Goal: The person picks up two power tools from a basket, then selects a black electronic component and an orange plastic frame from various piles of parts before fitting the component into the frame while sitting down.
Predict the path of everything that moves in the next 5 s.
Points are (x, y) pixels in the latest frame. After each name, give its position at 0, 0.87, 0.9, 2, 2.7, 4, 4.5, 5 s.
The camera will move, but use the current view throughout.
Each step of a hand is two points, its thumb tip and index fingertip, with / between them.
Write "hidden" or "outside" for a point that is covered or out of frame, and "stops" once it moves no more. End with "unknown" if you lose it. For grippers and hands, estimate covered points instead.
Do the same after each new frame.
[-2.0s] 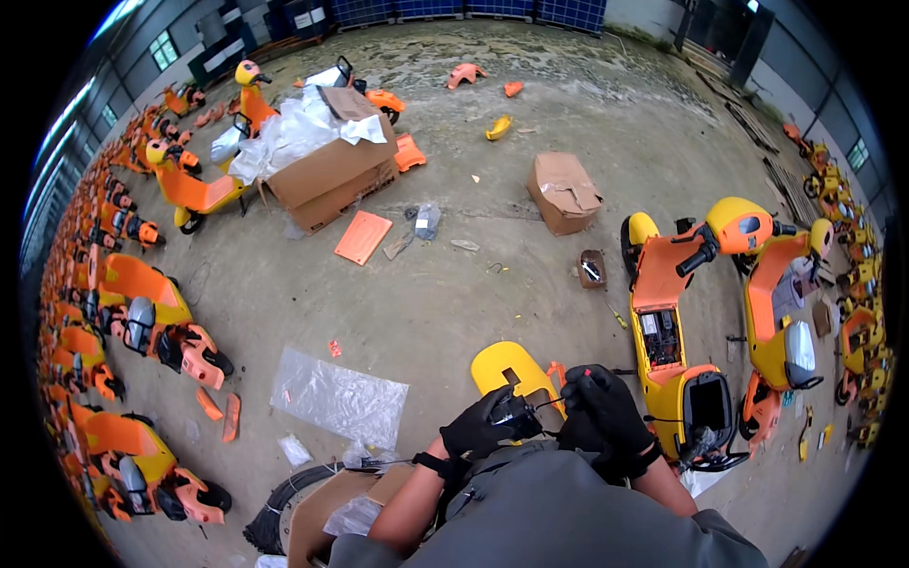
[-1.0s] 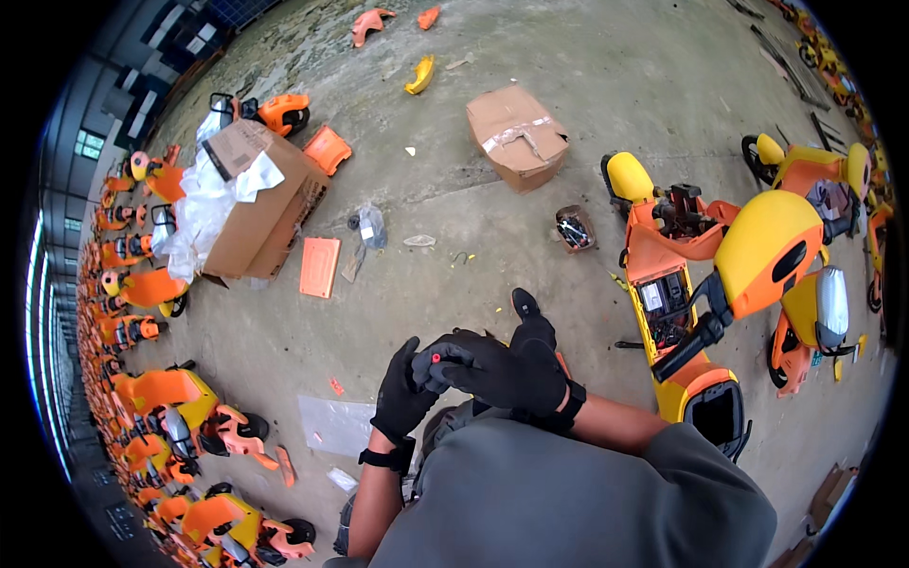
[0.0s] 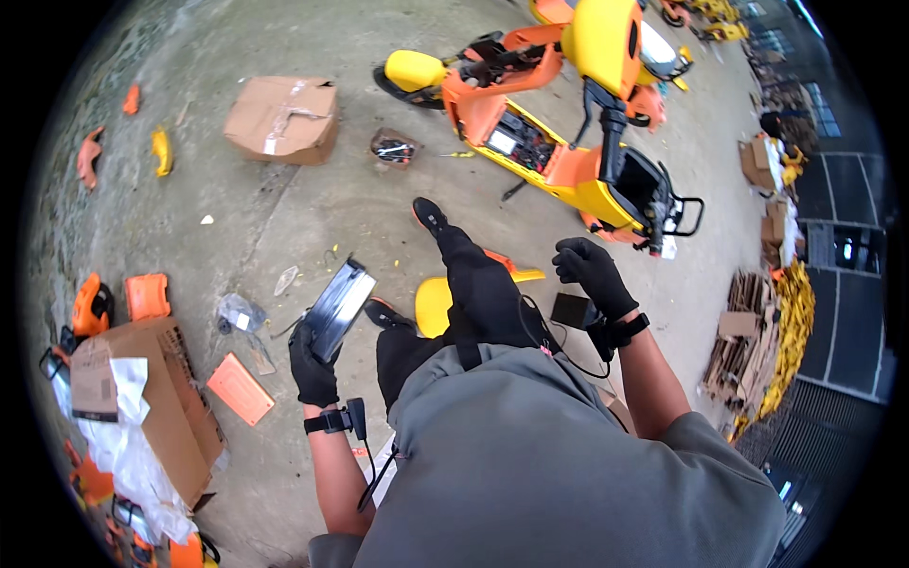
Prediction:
black headlight unit with cable: (335, 310) (352, 322) (363, 326) (464, 340) (469, 338) (454, 357) (425, 367) (419, 356)
black rectangular battery box: (572, 311) hidden hidden (566, 317) (586, 312) (539, 317) (525, 321) (525, 321)
left hand: (303, 331)/(309, 317) (362, 353)/(349, 343) (372, 359)/(358, 349) (474, 347)/(460, 347) (476, 347)/(462, 348) (464, 354)/(444, 359) (413, 373)/(401, 369) (412, 366)/(403, 361)
right hand: (562, 253)/(556, 252) (475, 215)/(478, 219) (472, 219)/(476, 222) (569, 311)/(573, 309) (620, 329)/(620, 327) (571, 333)/(573, 330) (518, 322)/(518, 319) (494, 285)/(486, 270)

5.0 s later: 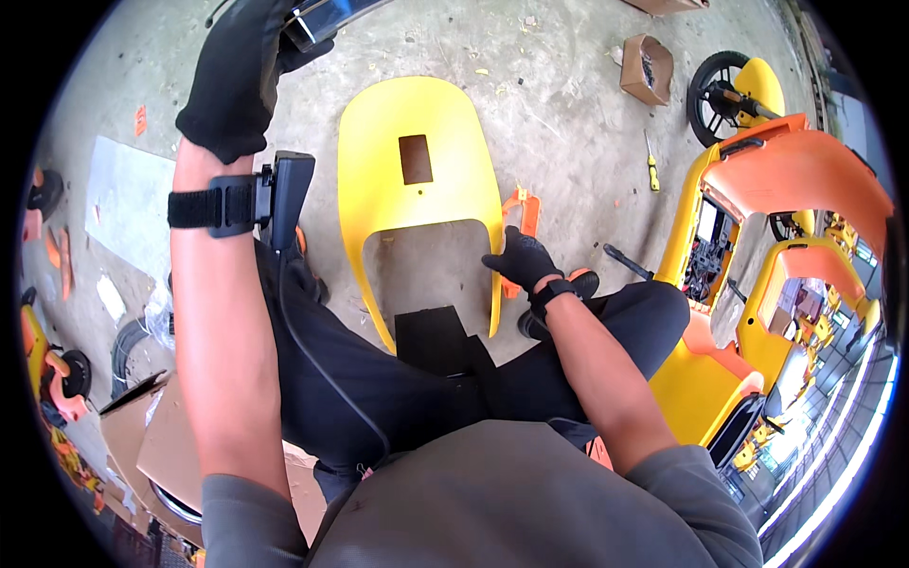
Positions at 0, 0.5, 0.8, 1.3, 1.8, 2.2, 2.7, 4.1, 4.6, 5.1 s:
black headlight unit with cable: (330, 14) (419, 28) (542, 127) (533, 125) (418, 38) (419, 51) outside (570, 36) (642, 65) (614, 68)
orange plastic frame: (520, 227) (520, 227) (520, 227) (520, 227) (520, 227) (532, 222) (687, 87) outside (619, 9) (618, 46)
left hand: outside (348, 9)/outside (461, 87)/(489, 73) (382, 86)/(449, 59) (390, 102)/(365, 21) (306, 40)/(325, 5) (364, 21)/outside (518, 60)/(495, 13) (518, 85)/(537, 28) (545, 106)/(560, 49)
right hand: (487, 262)/(508, 241) (574, 198)/(565, 195) (682, 239)/(667, 205) (642, 160)/(618, 148) (522, 247)/(529, 251) (537, 236)/(541, 236) (659, 104)/(652, 106) (650, 34)/(609, 13) (694, 54)/(662, 18) (678, 41)/(611, 7)

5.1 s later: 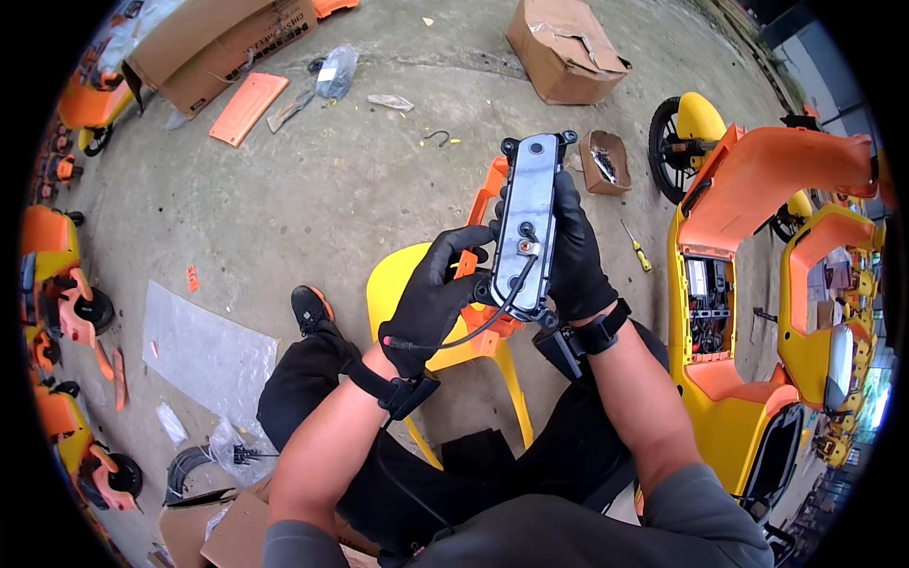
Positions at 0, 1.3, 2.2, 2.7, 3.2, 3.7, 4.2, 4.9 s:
black headlight unit with cable: (527, 224) (584, 213) (547, 216) (538, 221) (516, 227) (512, 237) (505, 248) (505, 248)
orange plastic frame: (486, 248) (473, 210) (476, 228) (477, 219) (484, 236) (489, 247) (480, 259) (486, 257)
left hand: (483, 278)/(486, 229) (448, 245)/(445, 200) (463, 274)/(455, 209) (457, 268)/(451, 205) (466, 265)/(467, 211) (470, 264)/(477, 219) (449, 236)/(475, 217) (455, 244)/(481, 220)
right hand: (567, 175)/(512, 176) (601, 184)/(559, 165) (595, 172)/(535, 167) (566, 183)/(539, 174) (542, 194)/(527, 189) (528, 198)/(520, 208) (526, 196)/(516, 217) (524, 198)/(519, 225)

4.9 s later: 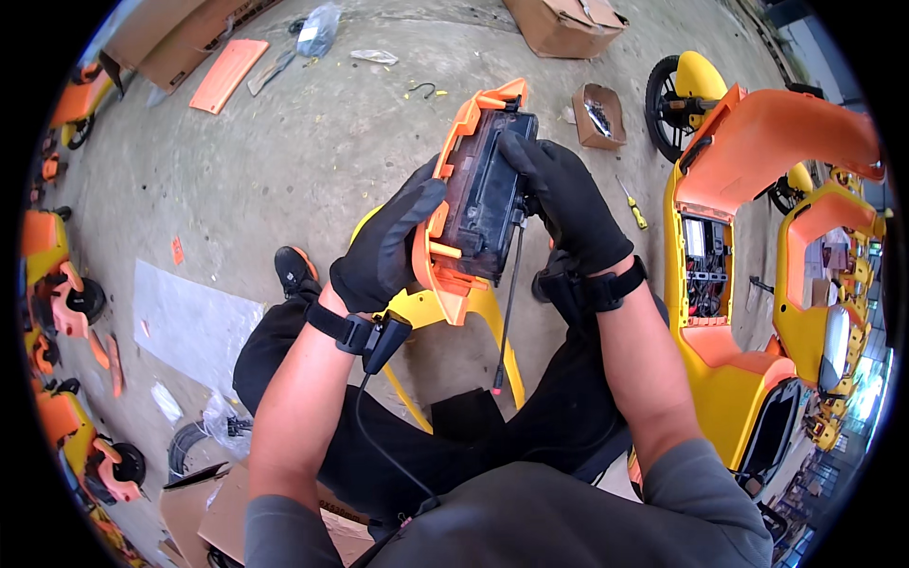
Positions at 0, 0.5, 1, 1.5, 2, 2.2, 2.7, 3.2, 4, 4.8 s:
black headlight unit with cable: (487, 192) (488, 195) (485, 197) (476, 189) (464, 183) (462, 180) (475, 212) (480, 231) (481, 207) (451, 221)
orange plastic frame: (462, 196) (463, 197) (460, 197) (452, 188) (443, 180) (438, 176) (441, 200) (446, 211) (455, 194) (440, 207)
left hand: (431, 187)/(461, 163) (438, 188)/(462, 161) (441, 187)/(464, 157) (436, 192)/(451, 148) (397, 165)/(449, 153) (387, 165)/(449, 161) (375, 196)/(435, 185) (406, 239)/(442, 200) (443, 217)/(469, 203) (438, 202)/(435, 159)
right hand: (508, 137)/(504, 168) (505, 141)/(496, 162) (499, 144)/(496, 169) (496, 147)/(488, 162) (489, 172)/(481, 152) (486, 184)/(480, 152) (483, 246)/(455, 171) (498, 279)/(451, 204) (490, 232)/(460, 161) (443, 223)/(437, 167)

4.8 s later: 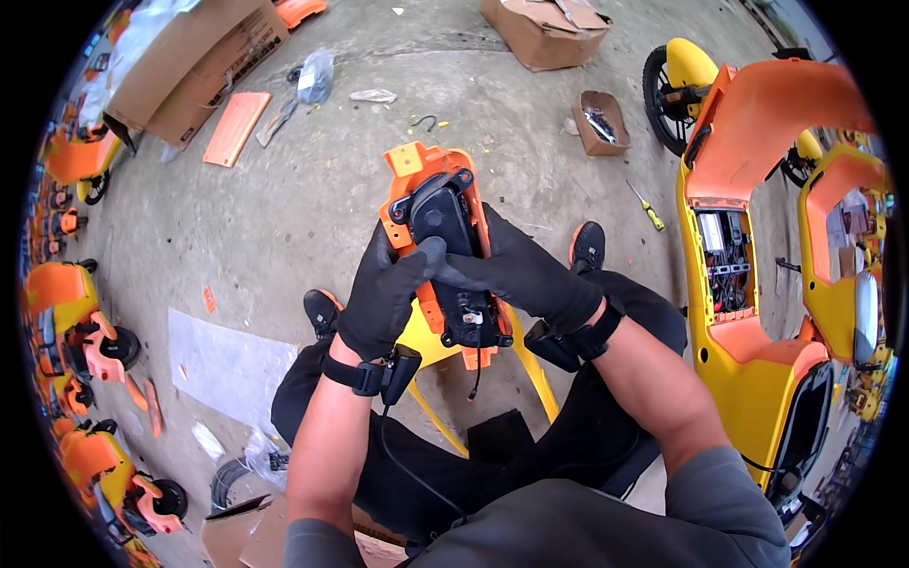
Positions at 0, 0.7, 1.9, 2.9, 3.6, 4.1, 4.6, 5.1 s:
black headlight unit with cable: (452, 260) (446, 262) (419, 247) (413, 259) (422, 263) stops
orange plastic frame: (440, 248) (440, 247) (419, 241) stops
left hand: (435, 245)/(431, 202) (418, 238)/(428, 194) (376, 207)/(406, 185) (357, 228)/(393, 193) (396, 249)/(410, 186) (418, 257)/(412, 188) (409, 243)/(407, 187) (411, 242)/(409, 185)
right hand: (441, 265)/(435, 209) (440, 272)/(449, 194) (437, 276)/(422, 254) (468, 240)/(450, 219) (477, 255)/(455, 224) (477, 251)/(453, 215) (477, 233)/(452, 206) (479, 213)/(456, 201)

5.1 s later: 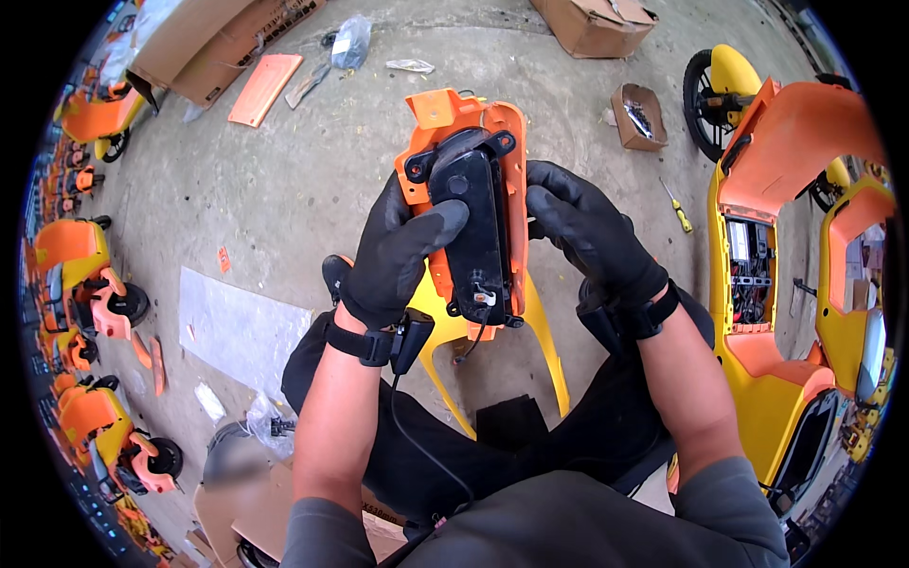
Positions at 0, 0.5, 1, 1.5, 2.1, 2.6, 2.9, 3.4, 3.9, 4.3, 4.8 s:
black headlight unit with cable: (469, 227) (484, 243) (484, 253) (492, 262) (495, 272) (497, 273) (497, 271) (497, 274) (503, 257) (500, 252) (498, 214)
orange plastic frame: (466, 213) (488, 223) (494, 234) (496, 244) (500, 256) (500, 257) (499, 257) (499, 259) (499, 244) (491, 241) (485, 189)
left hand: (459, 210)/(458, 151) (474, 238)/(475, 164) (458, 255)/(483, 193) (468, 266)/(493, 197) (477, 252)/(500, 194) (474, 226)/(499, 193) (478, 217)/(501, 187) (479, 221)/(500, 192) (493, 228)/(495, 183) (496, 226)/(489, 181) (524, 242)/(441, 171)
right hand: (531, 188)/(503, 174) (555, 169)/(523, 147) (538, 197)/(511, 154) (555, 216)/(516, 144) (553, 212)/(529, 139) (553, 205)/(531, 139) (553, 198)/(536, 135) (551, 201)/(532, 140) (553, 188)/(532, 134) (526, 211)/(520, 136) (507, 240)/(522, 135)

